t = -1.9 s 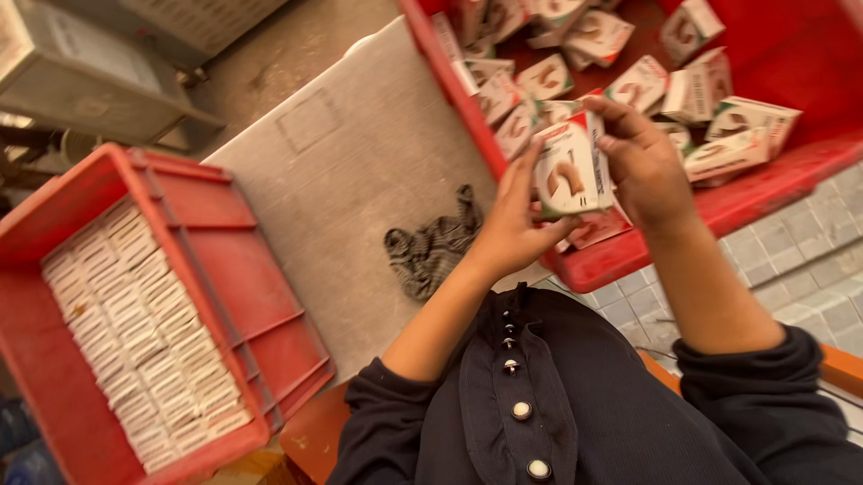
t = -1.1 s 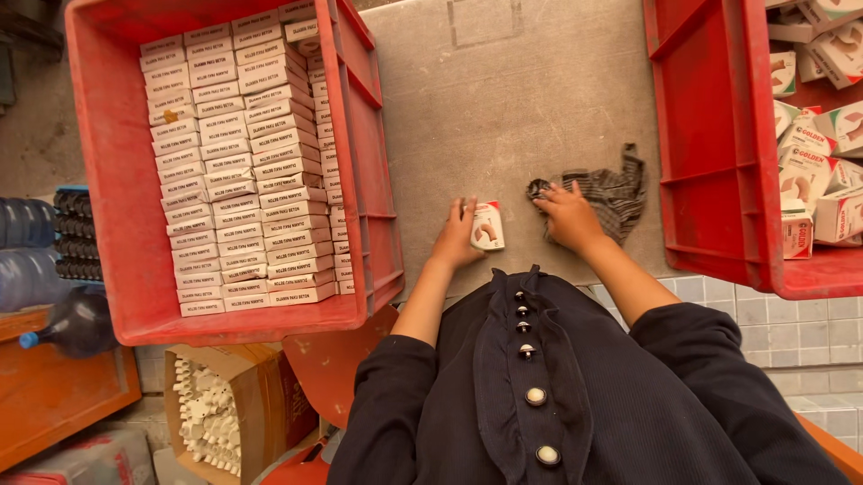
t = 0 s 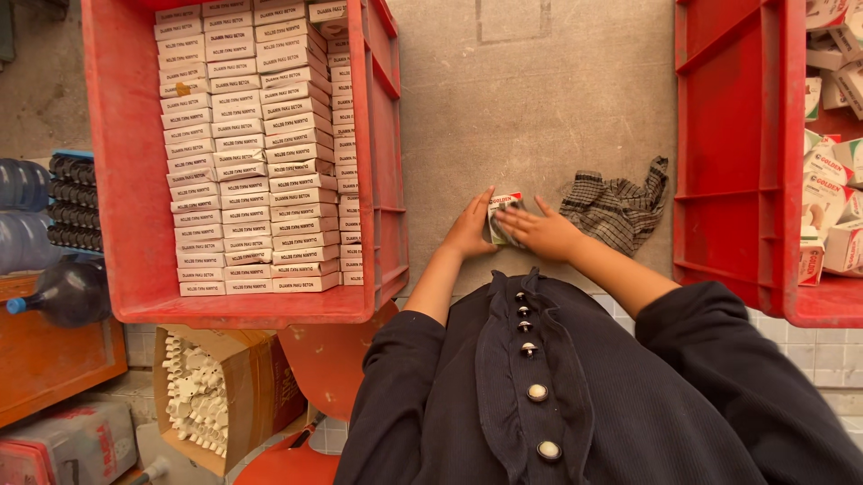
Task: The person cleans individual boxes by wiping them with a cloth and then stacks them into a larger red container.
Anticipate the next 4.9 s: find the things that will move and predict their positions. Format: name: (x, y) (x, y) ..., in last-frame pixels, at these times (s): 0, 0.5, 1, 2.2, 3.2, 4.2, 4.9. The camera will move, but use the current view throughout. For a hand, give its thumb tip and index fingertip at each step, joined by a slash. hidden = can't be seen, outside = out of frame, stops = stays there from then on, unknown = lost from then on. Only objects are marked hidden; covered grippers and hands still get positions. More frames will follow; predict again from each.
left hand: (504, 256)/(499, 184) (502, 256)/(494, 180) (499, 255)/(492, 180) (514, 256)/(502, 170) (517, 249)/(500, 167) (514, 256)/(520, 179) (509, 253)/(506, 181)
right hand: (537, 241)/(496, 228) (522, 258)/(489, 215) (527, 259)/(496, 212) (564, 233)/(546, 202) (541, 228)/(496, 201) (583, 230)/(556, 221) (514, 258)/(504, 229)

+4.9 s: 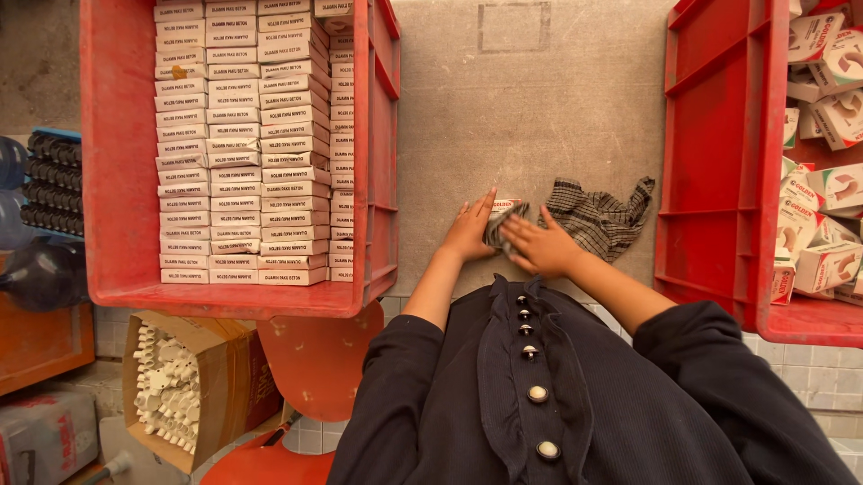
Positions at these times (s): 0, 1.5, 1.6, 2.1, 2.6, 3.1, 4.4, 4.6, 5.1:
left hand: (499, 258)/(500, 186) (498, 257)/(493, 184) (501, 261)/(493, 185) (502, 261)/(493, 185) (504, 260)/(494, 183) (514, 261)/(510, 179) (515, 258)/(509, 175) (516, 257)/(504, 173) (504, 259)/(523, 177)
right hand: (504, 263)/(496, 234) (499, 271)/(486, 243) (497, 244)/(484, 214) (496, 243)/(480, 217) (534, 237)/(512, 231) (522, 234)/(496, 223) (527, 236)/(499, 219) (527, 232)/(501, 216) (560, 231)/(544, 202)

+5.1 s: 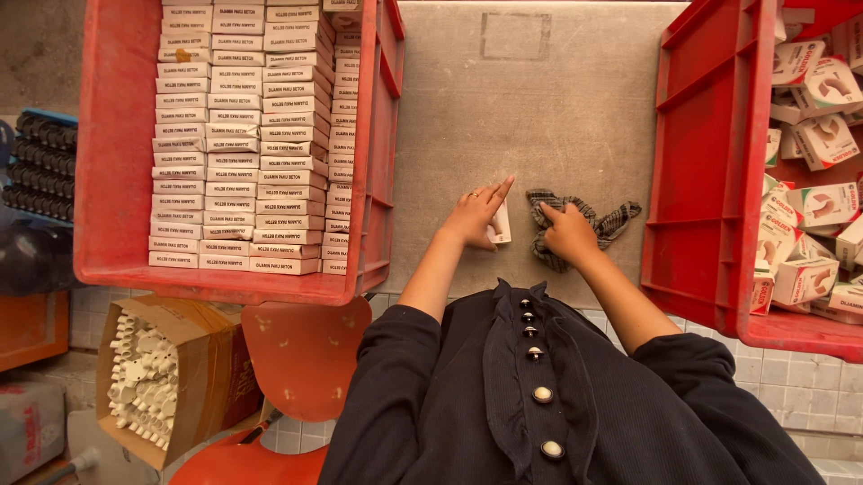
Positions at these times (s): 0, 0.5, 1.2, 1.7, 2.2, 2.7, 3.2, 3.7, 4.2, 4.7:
small white printed carton: (499, 224) (493, 219) (493, 228) (485, 230) (489, 228) (488, 228) (489, 227) (486, 218) (407, 121) (293, 34)
dark checked cloth: (577, 228) (575, 227) (570, 224) (567, 224) (573, 224) (571, 225) (571, 222) (580, 222) (568, 208) (568, 208)
left hand: (496, 260)/(519, 180) (494, 258)/(486, 184) (495, 269)/(486, 189) (492, 265)/(472, 187) (495, 264)/(474, 185) (496, 265)/(473, 185) (493, 263)/(475, 187) (492, 255)/(462, 187) (433, 204)/(339, 135) (275, 32)/(267, 29)
right hand: (552, 235)/(538, 207) (526, 257)/(495, 236) (508, 250)/(484, 235) (492, 245)/(471, 220) (494, 250)/(488, 205) (481, 234)/(490, 197) (474, 245)/(486, 208) (520, 265)/(526, 247) (478, 155)/(474, 114) (294, 44)/(335, 11)

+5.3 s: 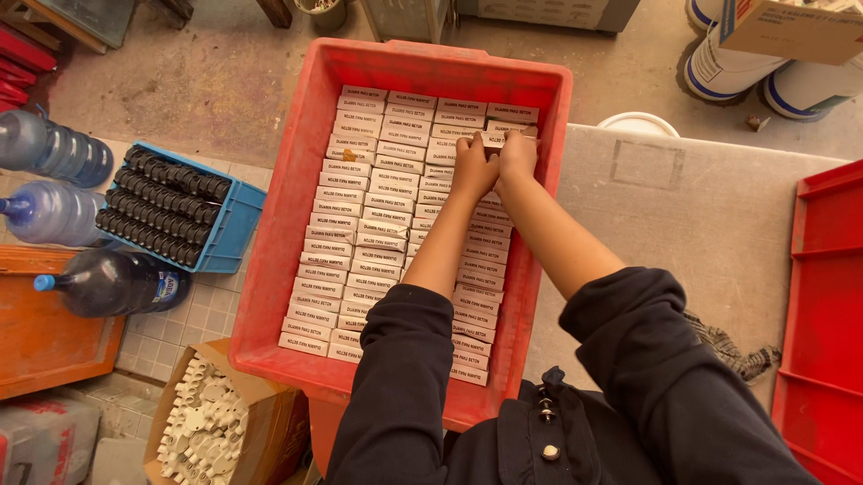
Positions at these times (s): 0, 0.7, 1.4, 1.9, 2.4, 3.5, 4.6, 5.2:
small white printed carton: (502, 139) (508, 144) (518, 138) (524, 151) stops
dark checked cloth: (725, 350) (725, 350) (725, 350) (725, 350) (725, 350) (725, 350) (725, 350) (736, 372)
small white printed carton: hidden hidden hidden hidden hidden outside (819, 329) (621, 349)
left hand: (503, 157)/(480, 130) (484, 151)/(494, 120) (500, 151)/(516, 116) (509, 182)/(529, 109) (793, 242)/outside outside (829, 389)/(814, 282) (614, 389)/(618, 315)
right hand: (497, 132)/(516, 135) (503, 143)/(554, 137) (490, 138)/(525, 138) (521, 185)/(529, 169) outside outside (839, 342)/(845, 323) (677, 364)/(660, 344)

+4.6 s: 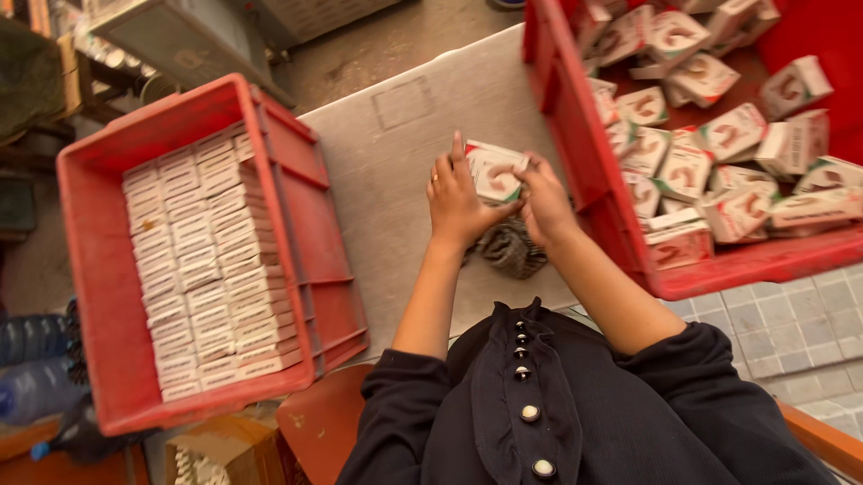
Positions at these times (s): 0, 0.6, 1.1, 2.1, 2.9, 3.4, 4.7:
dark checked cloth: (510, 248) (522, 234) (517, 235) (521, 235) (509, 233) stops
small white printed carton: (494, 172) (426, 265) (438, 260) stops
left hand: (523, 214)/(455, 141) (439, 299)/(408, 239) (455, 292)/(421, 230) stops
right hand: (514, 174)/(523, 156) (475, 253)/(455, 245) (461, 287)/(434, 264) (447, 294)/(432, 278) (425, 250)/(407, 225) (445, 253)/(429, 236) (442, 305)/(422, 281)

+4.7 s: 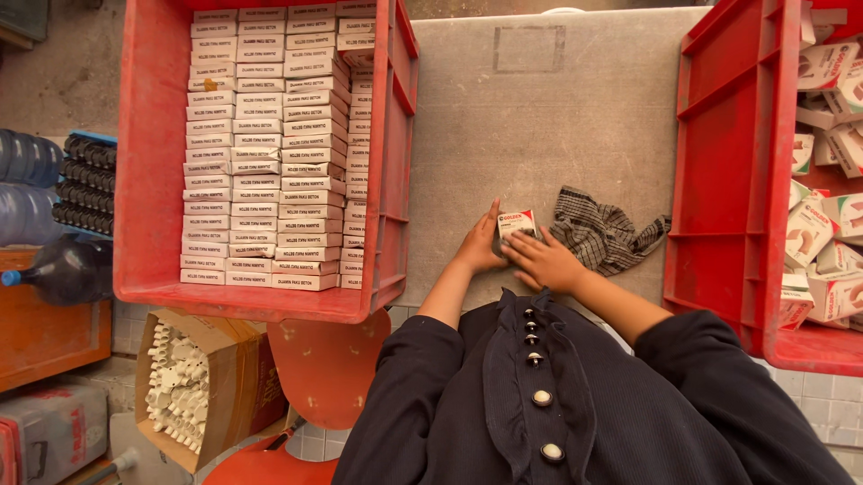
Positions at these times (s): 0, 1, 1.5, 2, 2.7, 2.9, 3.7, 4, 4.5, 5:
small white printed carton: (516, 230) (519, 234) (522, 238) (523, 237) (536, 238) (521, 233) (519, 234) (519, 233) (515, 231) (509, 230)
left hand: (514, 269)/(503, 194) (528, 272)/(513, 190) (531, 272)/(509, 186) (535, 273)/(516, 186) (537, 276)/(553, 199) (520, 273)/(528, 197) (516, 269)/(515, 195) (514, 269)/(514, 195) (515, 267)/(509, 192) (512, 264)/(504, 189)
right hand: (504, 279)/(490, 248) (559, 218)/(550, 194) (533, 232)/(501, 216) (536, 227)/(506, 215) (566, 211)/(567, 199) (545, 217)/(542, 208) (531, 247)/(525, 230) (538, 238)/(525, 223) (523, 233)/(513, 218) (514, 230)/(500, 217)

